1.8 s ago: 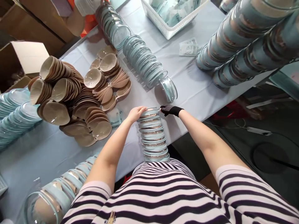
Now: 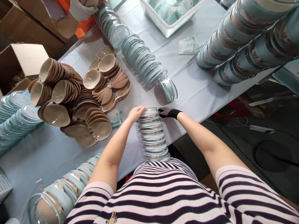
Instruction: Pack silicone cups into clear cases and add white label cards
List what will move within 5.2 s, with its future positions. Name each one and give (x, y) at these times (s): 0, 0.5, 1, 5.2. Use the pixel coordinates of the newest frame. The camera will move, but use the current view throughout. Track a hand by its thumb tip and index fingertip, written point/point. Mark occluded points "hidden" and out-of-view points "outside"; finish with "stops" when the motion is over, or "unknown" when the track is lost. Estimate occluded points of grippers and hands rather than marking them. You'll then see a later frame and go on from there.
left hand: (145, 108)/(146, 110) (148, 109)/(147, 111) (146, 109)/(149, 109) (150, 156)/(147, 146)
right hand: (159, 115)/(160, 116) (143, 116)/(145, 116) (159, 116)/(158, 117) (164, 151)/(162, 152)

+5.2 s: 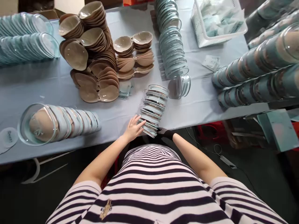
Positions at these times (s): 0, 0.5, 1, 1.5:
left hand: (143, 130)/(145, 122) (151, 134)/(144, 118) (150, 133)/(135, 120) (150, 134)/(135, 122)

